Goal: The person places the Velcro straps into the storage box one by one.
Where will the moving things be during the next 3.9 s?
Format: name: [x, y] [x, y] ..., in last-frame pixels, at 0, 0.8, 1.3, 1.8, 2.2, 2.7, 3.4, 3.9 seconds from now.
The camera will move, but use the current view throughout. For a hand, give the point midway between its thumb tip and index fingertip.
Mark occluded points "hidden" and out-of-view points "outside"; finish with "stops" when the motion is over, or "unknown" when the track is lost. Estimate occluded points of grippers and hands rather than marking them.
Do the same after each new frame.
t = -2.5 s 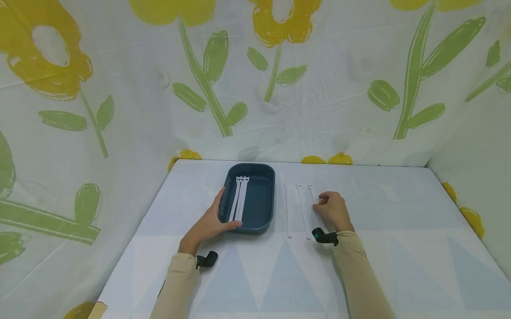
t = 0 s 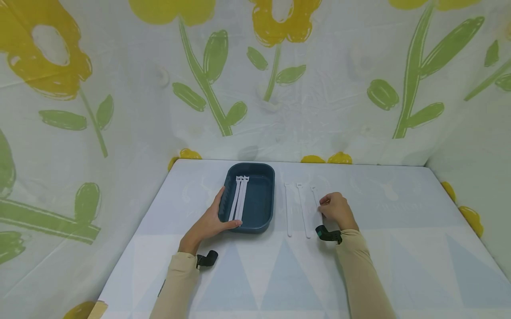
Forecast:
white Velcro strap: [319, 210] [319, 208] [315, 206] [312, 201] [309, 199] [303, 196] [296, 191] [288, 189]
right hand: [319, 208] [319, 205] [315, 202] [312, 197] [311, 195] [305, 192] [297, 187] [289, 185]

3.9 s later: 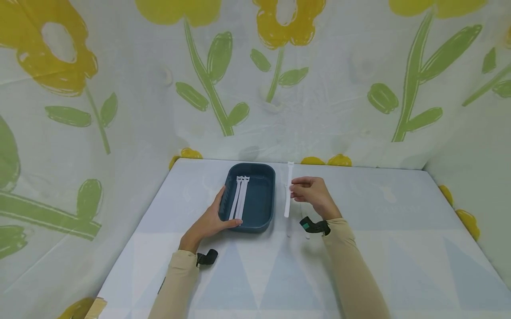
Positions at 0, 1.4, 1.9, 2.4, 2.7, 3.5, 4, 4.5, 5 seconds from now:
white Velcro strap: [288, 190] [266, 186] [260, 185] [256, 184] [253, 183] [246, 185] [244, 188] [243, 192] [243, 196]
right hand: [290, 185] [266, 183] [260, 182] [256, 181] [254, 180] [246, 182] [244, 187] [243, 191] [244, 194]

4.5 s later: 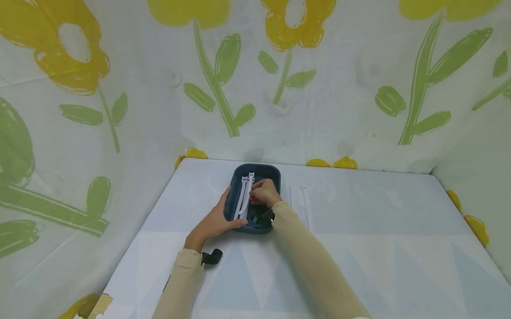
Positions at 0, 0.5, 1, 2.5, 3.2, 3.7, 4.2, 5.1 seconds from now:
right hand: [248, 192] [249, 194] [250, 196] [277, 170] [305, 176] [312, 184] [316, 188] [314, 194]

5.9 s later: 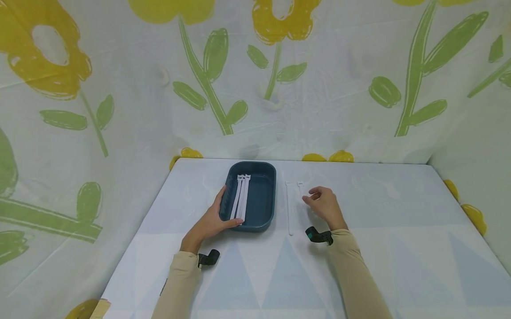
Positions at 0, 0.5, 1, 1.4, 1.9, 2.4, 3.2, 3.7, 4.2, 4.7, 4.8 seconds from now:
right hand: [306, 197] [303, 201] [302, 203] [303, 204] [308, 205] stops

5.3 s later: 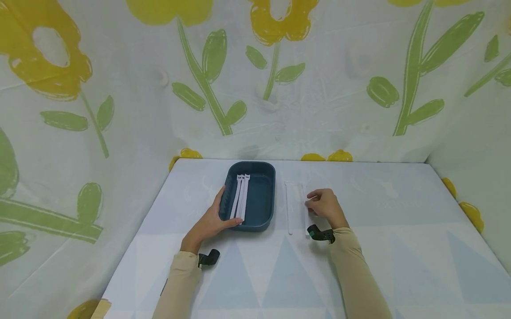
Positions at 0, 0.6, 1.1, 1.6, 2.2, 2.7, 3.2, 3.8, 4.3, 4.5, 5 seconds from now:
white Velcro strap: [306, 209] [303, 207] [300, 199] [294, 191] [286, 185] [276, 181] [266, 180] [258, 181] [253, 181] [250, 182] [248, 183]
right hand: [305, 202] [302, 199] [301, 193] [294, 185] [285, 179] [276, 176] [265, 176] [258, 177] [251, 178] [250, 178] [247, 180]

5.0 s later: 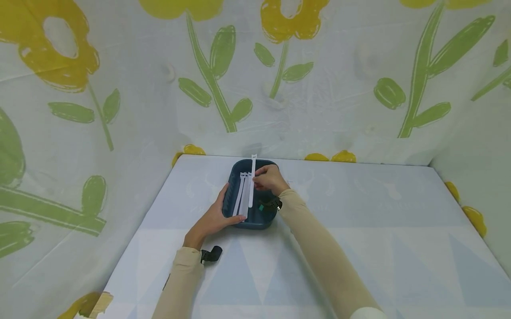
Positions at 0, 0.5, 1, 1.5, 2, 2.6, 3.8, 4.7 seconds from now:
white Velcro strap: [252, 181] [251, 184] [251, 188] [250, 192] stops
right hand: [251, 178] [251, 182] [252, 186] [251, 189] [250, 184] [258, 170] [298, 178] [298, 190]

